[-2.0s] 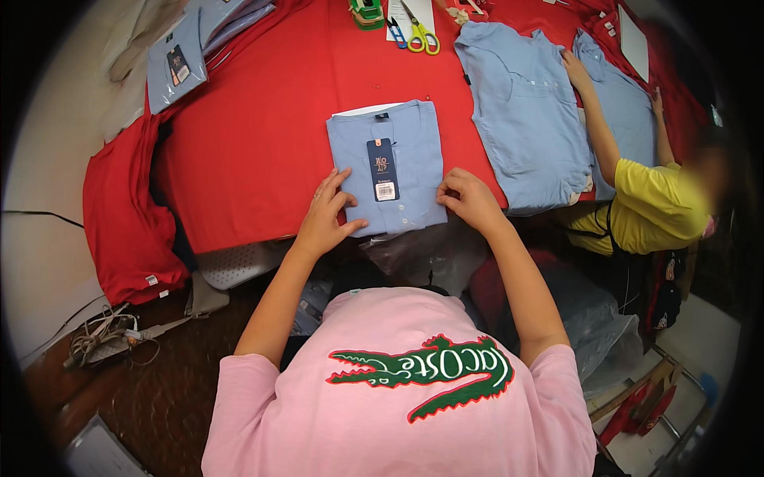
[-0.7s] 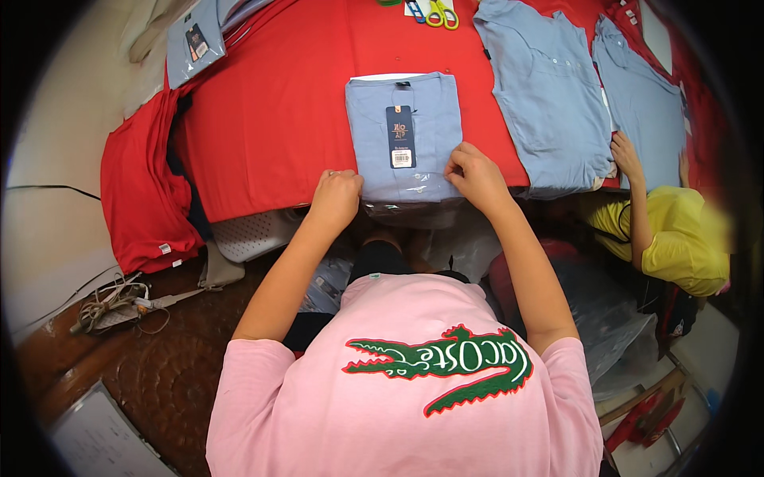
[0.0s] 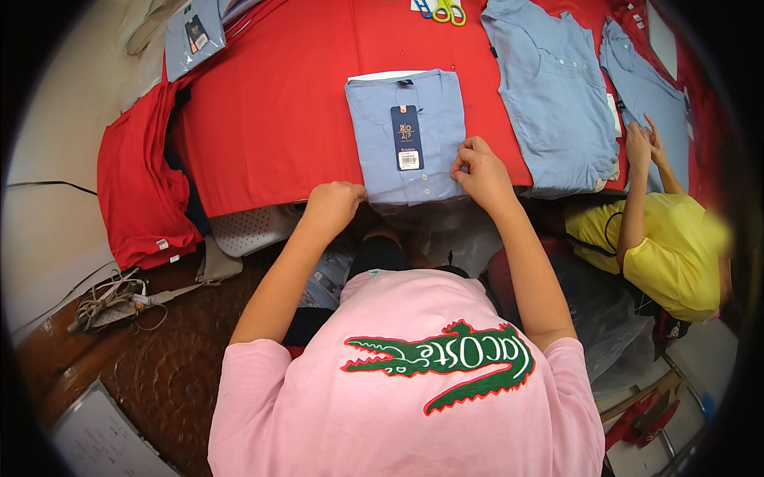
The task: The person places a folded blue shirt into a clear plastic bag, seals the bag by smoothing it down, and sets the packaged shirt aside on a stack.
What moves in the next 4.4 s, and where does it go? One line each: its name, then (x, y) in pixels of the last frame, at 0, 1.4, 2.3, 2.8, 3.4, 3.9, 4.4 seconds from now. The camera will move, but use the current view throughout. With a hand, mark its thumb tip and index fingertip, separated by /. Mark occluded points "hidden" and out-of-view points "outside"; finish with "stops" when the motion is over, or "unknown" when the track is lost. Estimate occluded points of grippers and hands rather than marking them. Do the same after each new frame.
clear plastic bag: (415, 212) (405, 212) (433, 226) (441, 237) (437, 231) (422, 217) (415, 219)
left hand: (359, 199)/(358, 197) (349, 204)/(350, 200) (383, 233)/(379, 231) (397, 272)/(382, 266) (402, 229)/(398, 233) (376, 204)/(385, 210) (361, 193)/(358, 196)
right hand: (458, 174)/(459, 169) (454, 185)/(455, 182) (480, 198)/(486, 194) (482, 201)/(483, 197) (476, 205)/(471, 207) (457, 171)/(460, 166) (454, 175)/(458, 170)

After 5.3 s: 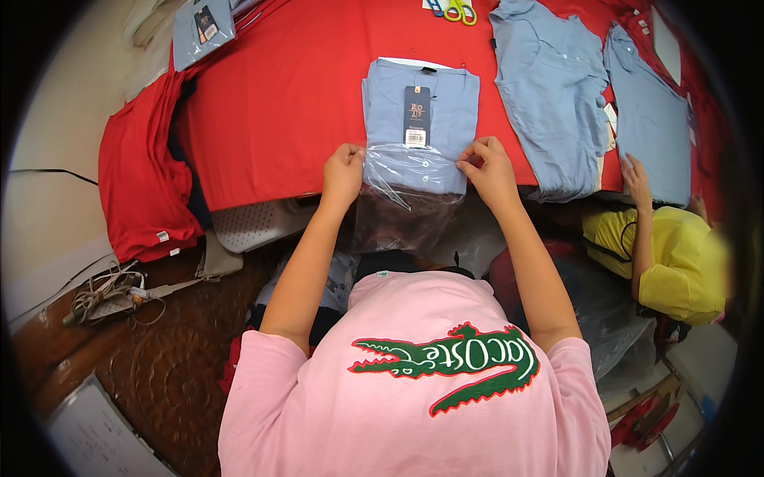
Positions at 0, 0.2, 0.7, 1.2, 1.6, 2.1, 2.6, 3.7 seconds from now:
folded blue shirt with tag: (419, 128) (417, 137) (413, 141) (412, 142) (413, 144) (413, 145) (413, 141) (411, 131)
clear plastic bag: (411, 197) (420, 201) (425, 206) (422, 210) (427, 216) (428, 218) (418, 207) (420, 173)
left hand: (362, 152)/(365, 156) (372, 176)/(373, 179) (367, 204)/(367, 201) (371, 216)/(360, 213) (367, 219)/(362, 206) (381, 230)/(374, 231) (366, 207)/(360, 202) (372, 146)/(365, 142)
right hand: (462, 166)/(467, 159) (465, 170)/(470, 162) (465, 184)/(471, 177) (463, 182)/(469, 175) (465, 181)/(471, 176) (465, 183)/(471, 178) (462, 183)/(470, 178) (467, 144)/(469, 138)

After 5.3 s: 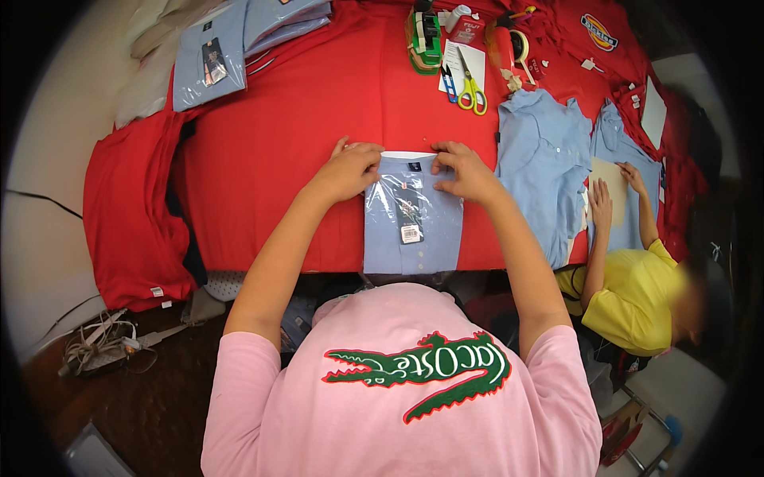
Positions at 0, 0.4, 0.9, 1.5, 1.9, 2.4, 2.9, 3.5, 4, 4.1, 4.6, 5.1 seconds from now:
folded blue shirt with tag: (413, 213) (407, 218) (424, 59) (382, 139) (381, 125) (376, 139) stops
clear plastic bag: (413, 219) (407, 214) (423, 62) (384, 152) (384, 142) (376, 154) stops
left hand: (375, 175)/(370, 170) (373, 152)/(363, 153) (348, 89)/(328, 89) (379, 212)/(385, 185) (401, 183)/(408, 164) (380, 153)/(376, 128) (385, 139)/(385, 111) (398, 210)/(412, 176) (413, 204)/(425, 171) stops
right hand: (439, 186)/(435, 169) (436, 162)/(442, 157) (494, 102)/(505, 95) (401, 246)/(398, 225) (395, 257)/(392, 233) (412, 161)/(408, 132) (390, 143)/(403, 113) (412, 239)/(411, 226) (393, 252)/(391, 245) (395, 261)/(391, 253) (362, 243)/(364, 228) (364, 246)/(367, 234)

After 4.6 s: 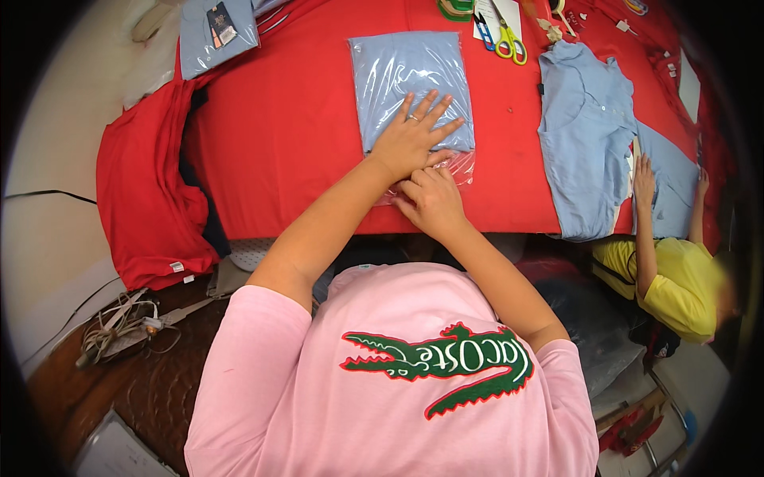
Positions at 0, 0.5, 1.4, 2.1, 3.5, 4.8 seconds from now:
folded blue shirt with tag: (412, 93) (409, 92) (405, 94) (409, 95) (419, 115) (415, 121)
left hand: (451, 155)/(463, 120) (450, 154)/(462, 119) (456, 179)/(475, 153) (449, 186)/(471, 174) (377, 124)/(378, 143) (410, 103)/(400, 91)
right hand: (398, 202)/(400, 185) (400, 204)/(404, 191) (466, 209)/(465, 203) (477, 216)/(475, 207) (471, 122)/(472, 126) (433, 87)/(434, 43)

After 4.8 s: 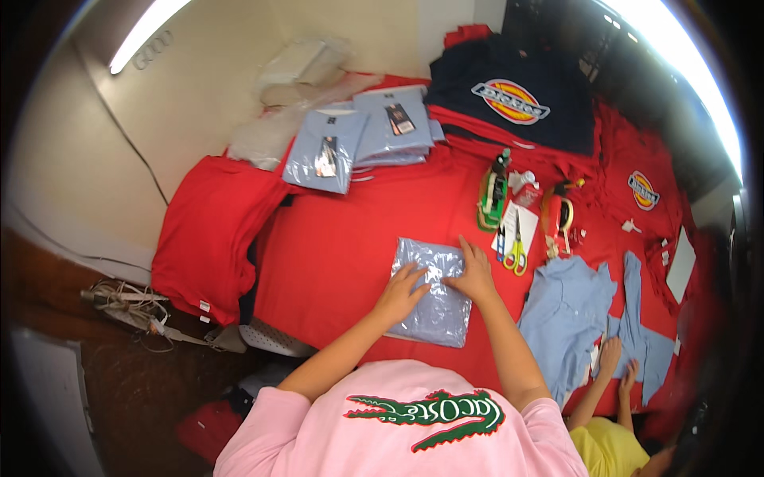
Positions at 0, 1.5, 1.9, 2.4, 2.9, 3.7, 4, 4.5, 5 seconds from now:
folded blue shirt with tag: (430, 292) (322, 255) stops
clear plastic bag: (430, 292) (322, 255) stops
packaged blue shirt: (326, 150) (320, 158) (315, 137) (317, 147) stops
clear plastic bag: (265, 137) (265, 137) (265, 137) (258, 144) (257, 88) (374, 314) (361, 299) (331, 230) (378, 172)
left hand: (426, 288)/(423, 274) (352, 203)/(355, 154) (337, 166)/(344, 138) (267, 138)/(263, 133) (248, 97)/(256, 100) (359, 277)/(373, 261) (340, 264)/(341, 265) (298, 186)/(307, 193) (278, 151)/(273, 143)
right hand: (448, 279)/(461, 244) (155, 370)/(118, 353) (148, 385)/(128, 408) (336, 284)/(333, 267) (344, 268)/(349, 237) (419, 310)/(405, 264) (429, 285)/(403, 260) (356, 250)/(374, 228) (391, 154)/(394, 143)

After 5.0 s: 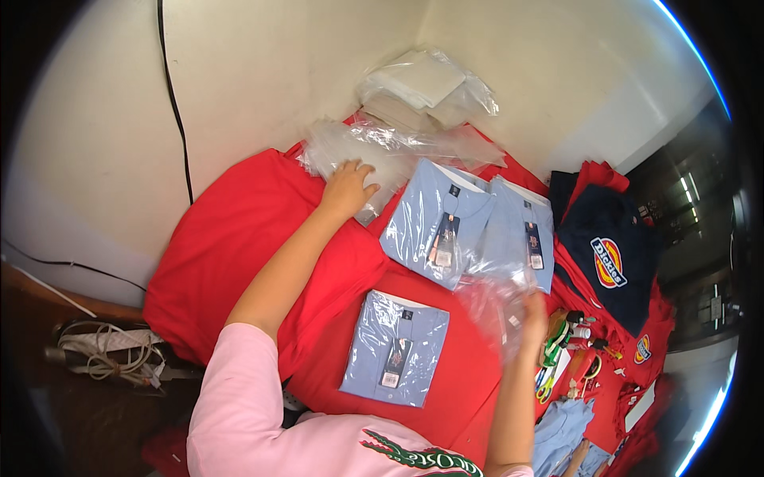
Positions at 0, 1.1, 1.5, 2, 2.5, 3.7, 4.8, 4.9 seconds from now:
clear plastic bag: (499, 298) (397, 155) (402, 74) (523, 347) (470, 421) outside outside outside
clear plastic bag: (352, 161) (367, 165) (411, 73) (526, 339) (479, 416) outside stops
left hand: (375, 192)/(370, 174) (374, 208)/(362, 187) (377, 205)/(362, 181) (371, 175)/(371, 165) (432, 418)/(443, 403) outside outside outside
right hand: (523, 292)/(524, 274) (414, 139)/(421, 145) (450, 67)/(448, 65) (528, 384)/(540, 356) (468, 445)/(477, 445) outside outside outside

